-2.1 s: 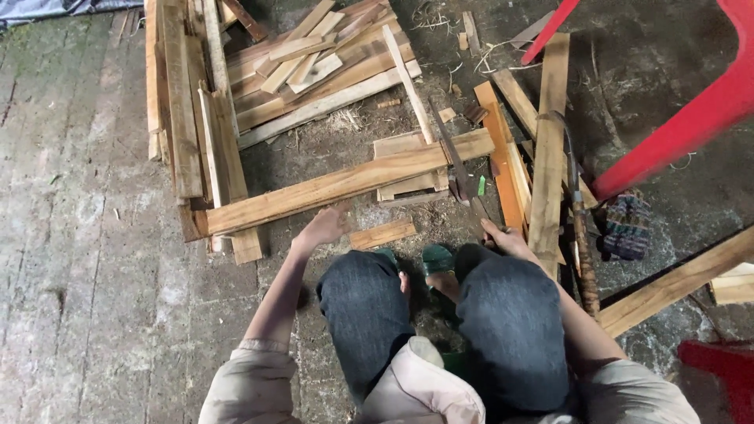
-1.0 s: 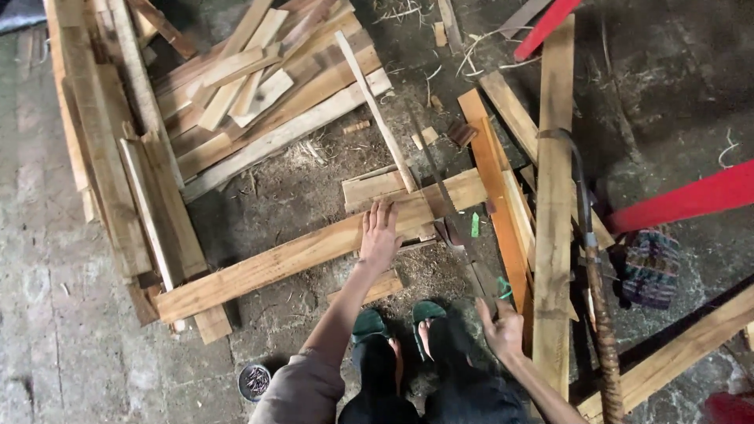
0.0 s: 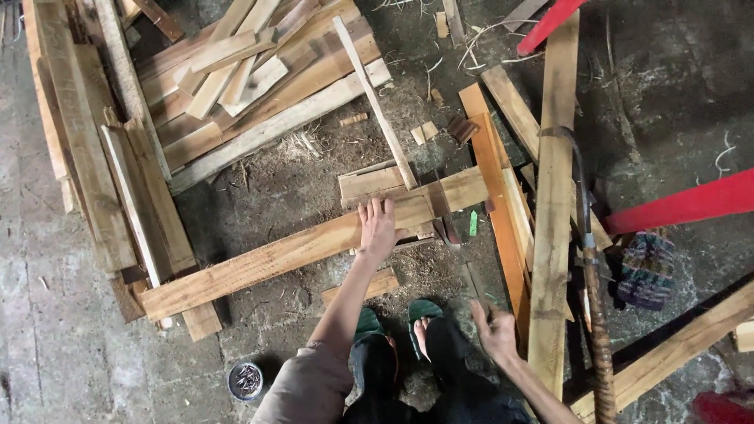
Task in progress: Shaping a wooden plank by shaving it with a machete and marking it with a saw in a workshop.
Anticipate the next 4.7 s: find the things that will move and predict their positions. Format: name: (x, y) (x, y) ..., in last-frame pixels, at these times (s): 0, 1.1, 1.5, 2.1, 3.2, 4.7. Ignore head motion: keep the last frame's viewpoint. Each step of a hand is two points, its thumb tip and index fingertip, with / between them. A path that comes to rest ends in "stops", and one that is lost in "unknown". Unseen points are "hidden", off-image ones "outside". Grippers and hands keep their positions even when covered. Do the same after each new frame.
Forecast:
hand saw with dark blade: (456, 240) (456, 274) (448, 255) (456, 270) (459, 271) (423, 205)
right hand: (472, 304)/(471, 321) (486, 343)/(485, 345) (473, 323)/(477, 343) (475, 328)/(488, 357) (482, 336)/(499, 361) (444, 265)/(449, 299)

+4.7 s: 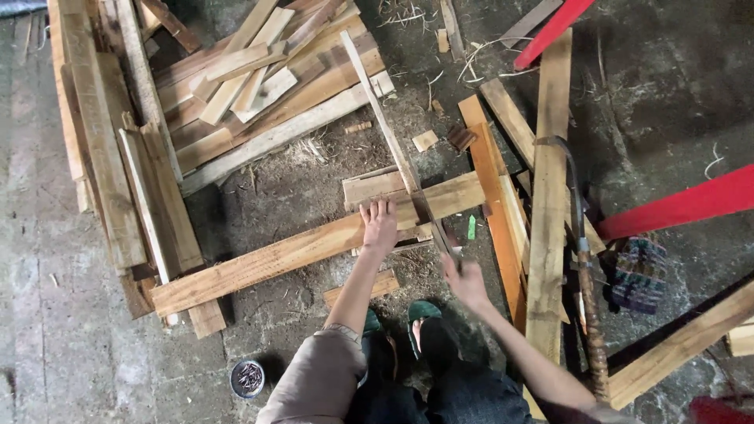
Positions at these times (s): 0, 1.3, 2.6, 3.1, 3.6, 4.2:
hand saw with dark blade: (423, 203) (425, 209) (440, 237) (426, 218) (425, 213) (429, 222)
right hand: (442, 260)/(447, 293) (446, 269)/(452, 301) (463, 304)/(458, 300) (444, 276)/(457, 307) (445, 267)/(452, 297) (442, 286)/(446, 289)

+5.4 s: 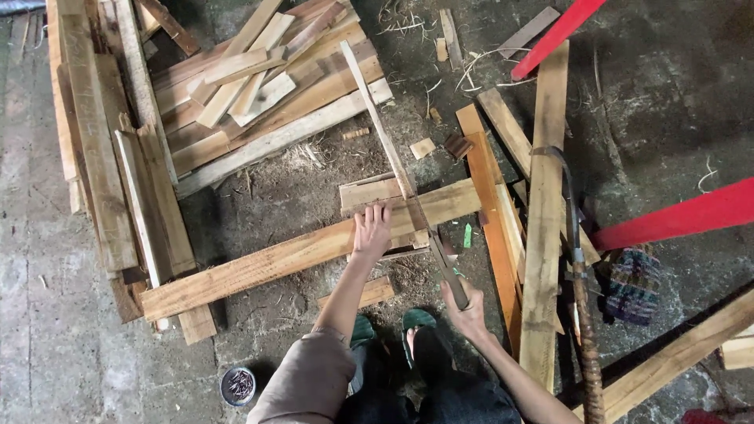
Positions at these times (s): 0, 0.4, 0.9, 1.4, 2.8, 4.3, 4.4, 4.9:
hand saw with dark blade: (426, 226) (426, 226) (424, 223) (428, 224) (436, 251) (422, 222) (416, 217) (454, 252)
left hand: (386, 243)/(387, 205) (385, 237)/(388, 199) (383, 235)/(385, 199) (395, 237)/(390, 200) (395, 239)/(387, 202) (397, 241)/(389, 204) (398, 242)/(389, 205) (406, 232)/(390, 197)
right hand: (437, 282)/(443, 300) (436, 279)/(442, 296) (433, 274)/(440, 293) (440, 283)/(446, 300) (451, 314)/(455, 324) (439, 283)/(443, 295) (437, 279)/(435, 281) (470, 315)/(476, 323)

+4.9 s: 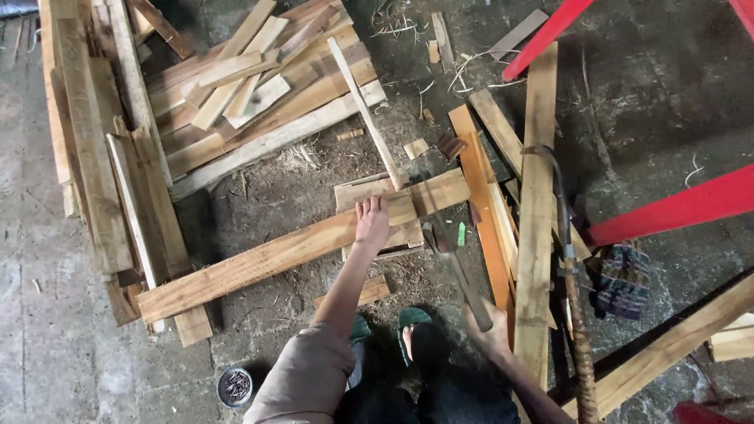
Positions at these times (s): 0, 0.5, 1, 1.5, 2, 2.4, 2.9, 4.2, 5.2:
hand saw with dark blade: (448, 247) (440, 257) (444, 262) (449, 276) (418, 222) (448, 279) (443, 274) (444, 277) (435, 257)
right hand: (464, 309)/(470, 316) (456, 319)/(459, 323) (463, 322)/(471, 329) (465, 337)/(467, 337) (431, 282)/(441, 285) (442, 309)/(452, 313) (458, 330)/(466, 343) (454, 332)/(459, 346) (451, 313)/(458, 328)

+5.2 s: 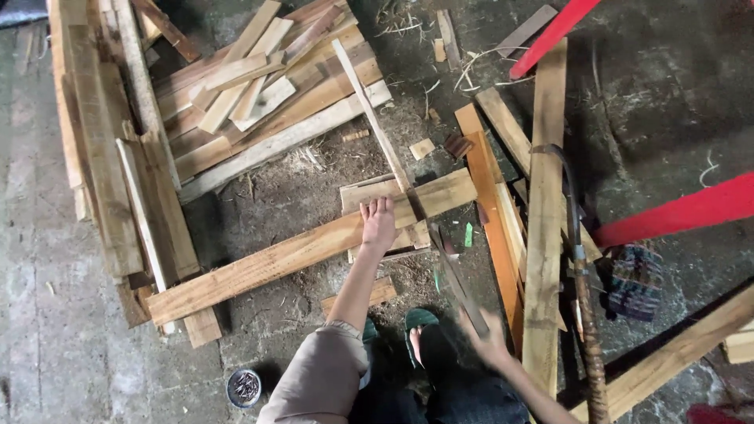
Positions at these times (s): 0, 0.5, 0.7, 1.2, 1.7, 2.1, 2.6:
hand saw with dark blade: (443, 256) (424, 224) (457, 286) (443, 261) (423, 222) (428, 224) (448, 273)
right hand: (459, 312)/(467, 328) (441, 287)/(443, 293) (470, 350)/(481, 357) (453, 314)/(462, 331) (439, 280)/(446, 299) (441, 285)/(441, 289) (462, 326)/(468, 339)

